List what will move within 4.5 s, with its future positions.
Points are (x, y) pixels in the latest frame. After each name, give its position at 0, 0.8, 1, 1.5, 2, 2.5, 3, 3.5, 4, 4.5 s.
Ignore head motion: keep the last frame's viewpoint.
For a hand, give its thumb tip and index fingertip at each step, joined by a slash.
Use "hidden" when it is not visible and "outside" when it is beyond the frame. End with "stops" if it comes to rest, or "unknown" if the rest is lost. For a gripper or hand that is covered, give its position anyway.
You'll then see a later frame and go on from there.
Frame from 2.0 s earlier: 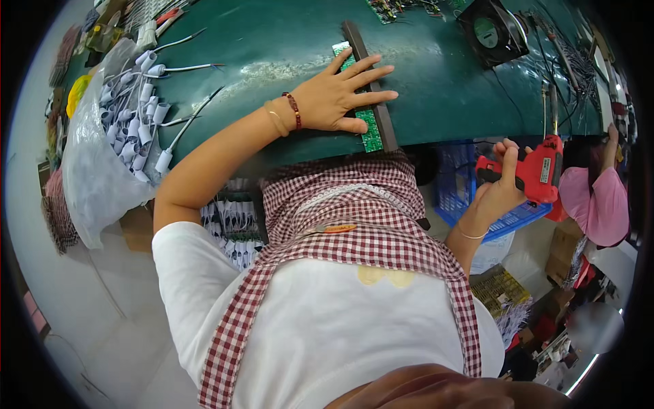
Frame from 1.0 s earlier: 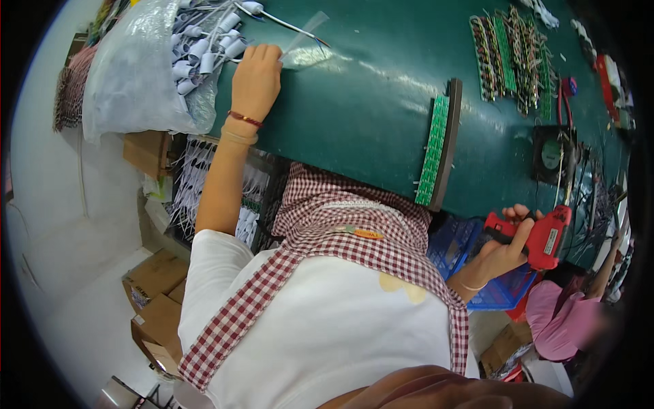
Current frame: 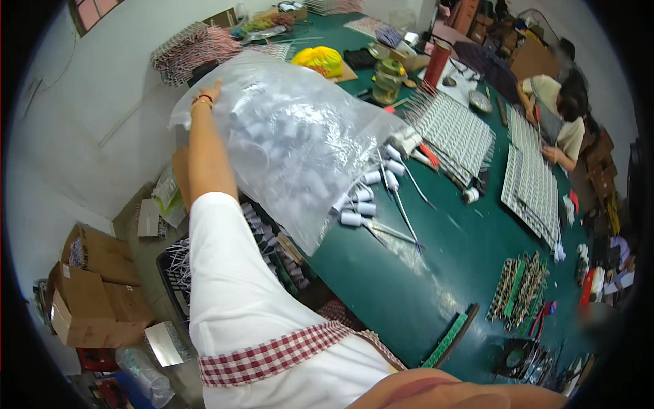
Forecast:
red soldering gun: (509, 396) (525, 388) (526, 393) outside outside outside outside outside outside outside
large clear plastic bag: (286, 143) (288, 144) (314, 160) (424, 222) (433, 207) (374, 169) (367, 162) (366, 161) (367, 163) (383, 144)
heap of white wired lamp sockets: (301, 153) (302, 152) (325, 170) (400, 213) (412, 221) (382, 194) (379, 187) (375, 187) (371, 185) (393, 191)
left hand: (212, 81)/(194, 91) outside outside outside (409, 2)/(428, 17) (377, 46)/(346, 28) (343, 85)/(334, 78) (358, 34)/(348, 46) (341, 64)/(328, 58) (295, 9)/(290, 11)
right hand: (509, 398)/(514, 395) (527, 370)/(525, 366) (523, 383)/(523, 378) (515, 402)/(518, 398) (508, 406)/(511, 403) outside/(507, 407) outside outside outside outside/(504, 408)

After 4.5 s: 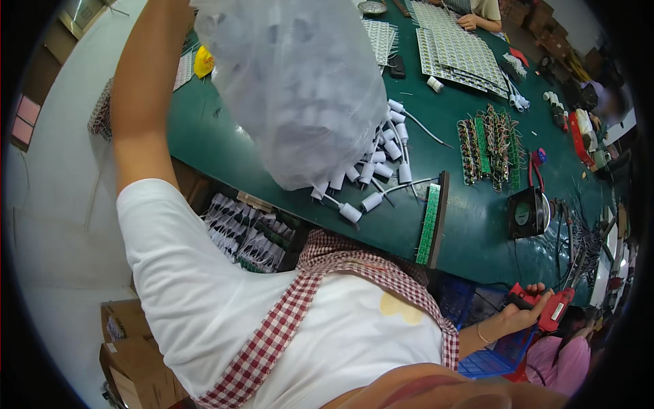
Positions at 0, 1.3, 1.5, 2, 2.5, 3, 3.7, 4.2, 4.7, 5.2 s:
red soldering gun: (555, 309) (568, 296) (561, 289) (560, 304) (560, 296) (554, 300) (567, 265) (570, 273) (572, 281) (574, 288)
large clear plastic bag: (296, 87) (242, 80) (254, 69) (227, 95) (200, 105) (173, 125) (176, 105) (60, 286) (126, 196) hidden
heap of white wired lamp sockets: (322, 118) (321, 122) (323, 122) (308, 119) stops
left hand: (174, 38)/(174, 40) (81, 103)/(88, 102) (85, 74)/(92, 75) (122, 110)/(130, 112) (124, 112)/(131, 103) (189, 131)/(185, 123) (90, 105)/(89, 93) (75, 168)/(65, 168) (183, 241)/(179, 244) (207, 232)/(208, 238)
right hand: (548, 291)/(550, 285) (562, 279)/(563, 273) (552, 279)/(554, 272) (554, 285)/(555, 279) (550, 283)/(551, 275) (547, 287)/(547, 279) (557, 252)/(554, 243) (558, 212)/(558, 199) (558, 228)/(561, 215) (565, 275)/(566, 263)

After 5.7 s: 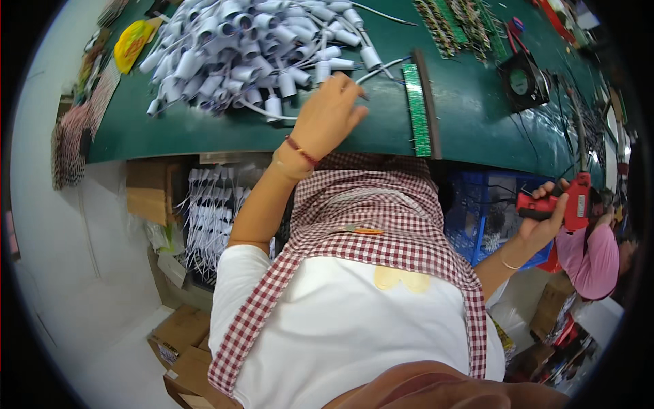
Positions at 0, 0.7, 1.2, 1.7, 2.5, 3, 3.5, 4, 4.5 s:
red soldering gun: (574, 202) (533, 150) (527, 141) (504, 97) (501, 106) (473, 130) (475, 135) (472, 139) (471, 143)
white lamp socket with wire: hidden (372, 102) (389, 87) (424, 93) (382, 66) (383, 75) (386, 78) stops
left hand: (363, 117)/(364, 102) (356, 84)/(354, 67) (387, 97)/(392, 83) (439, 91)/(436, 88) (392, 67)/(386, 66) (390, 75)/(387, 74) (390, 77)/(388, 77) stops
right hand: (565, 197)/(563, 181) (518, 153)/(514, 140) (514, 144)/(508, 132) (472, 108)/(478, 93) (474, 114)/(478, 108) (454, 143)/(459, 134) (450, 147)/(455, 144) (449, 151)/(453, 149) (447, 155)/(453, 153)

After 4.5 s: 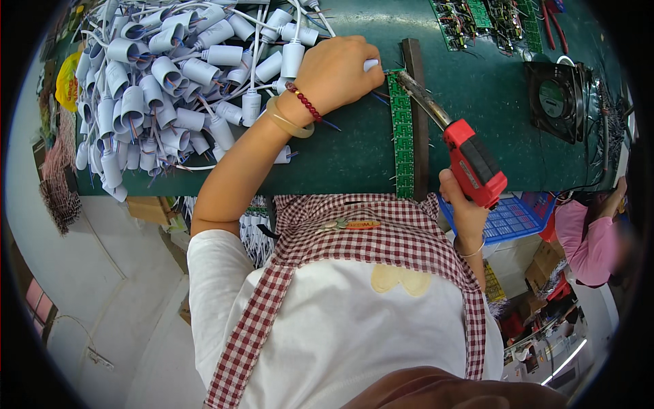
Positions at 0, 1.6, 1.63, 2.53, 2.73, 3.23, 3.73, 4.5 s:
red soldering gun: (472, 162) (473, 167) (473, 167) (500, 172) (490, 169) (468, 153) (484, 160) (487, 165)
left hand: (377, 69)/(370, 64) (376, 68)/(367, 64) (376, 68)/(367, 64) (368, 76)/(354, 62) (374, 67)/(361, 62) stops
right hand: (440, 175)/(448, 167) (439, 177)/(448, 169) (439, 177)/(448, 169) (466, 176)/(475, 161) (456, 176)/(465, 161) (436, 168)/(446, 159) (450, 170)/(462, 152) (453, 174)/(462, 158)

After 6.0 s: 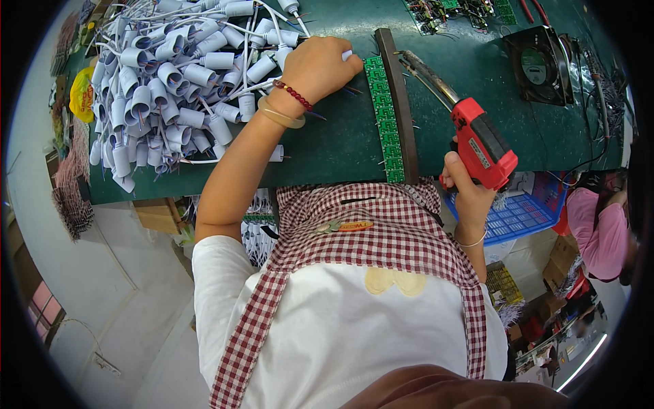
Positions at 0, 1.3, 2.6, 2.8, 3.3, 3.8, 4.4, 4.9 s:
red soldering gun: (481, 143) (496, 147) (459, 124) (467, 134) (492, 142) (461, 150) stops
white lamp socket with wire: (346, 55) (376, 44) stops
white lamp socket with wire: (289, 5) (285, 3) (388, 145) (388, 143) (346, 73) stops
left hand: (353, 58)/(344, 61) (292, 13)/(269, 12) (401, 151)/(399, 140) (403, 151)/(401, 142) (359, 76)/(354, 78) (359, 76)/(351, 76) (356, 77)/(348, 80) (356, 75)/(347, 78)
right hand: (449, 156)/(455, 140) (463, 155)/(470, 140) (415, 146)/(422, 132) (418, 148)/(424, 140) (450, 149)/(454, 142) (430, 166)/(440, 161) stops

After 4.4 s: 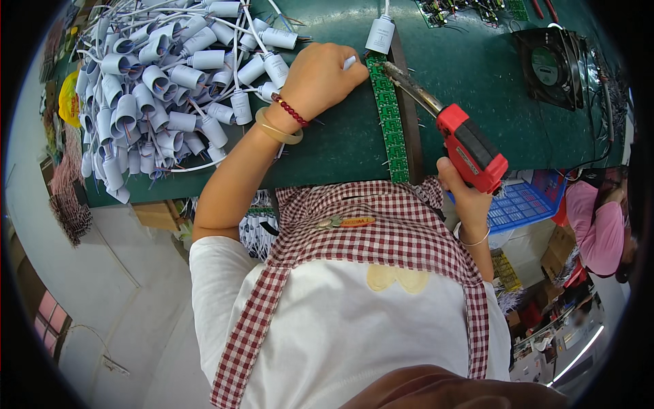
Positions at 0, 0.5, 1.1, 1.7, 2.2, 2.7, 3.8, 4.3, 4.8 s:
red soldering gun: (470, 147) (468, 147) (463, 146) (475, 147) (480, 150) (500, 153) (509, 154) (504, 161) (472, 161)
white lamp socket with wire: (348, 62) (348, 63) (348, 62) (346, 62) (346, 62) (346, 76) (354, 44) stops
white lamp socket with wire: (276, 70) (276, 70) (276, 70) (276, 70) (276, 70) (276, 70) (289, 66) (343, 85) (346, 84)
left hand: (359, 67)/(350, 70) (358, 65)/(348, 68) (359, 67)/(345, 70) (359, 66)/(346, 70) (359, 66)/(346, 70) (349, 92)/(332, 69) (272, 73)/(296, 61) (354, 86)/(340, 86) (359, 80)/(354, 83)
right hand: (439, 162)/(447, 155) (437, 163)/(446, 154) (437, 160)/(443, 158) (445, 162)/(454, 145) (449, 164)/(456, 147) (466, 161)/(473, 144) (472, 160)/(480, 143) (466, 167)/(476, 150) (443, 173)/(451, 156)

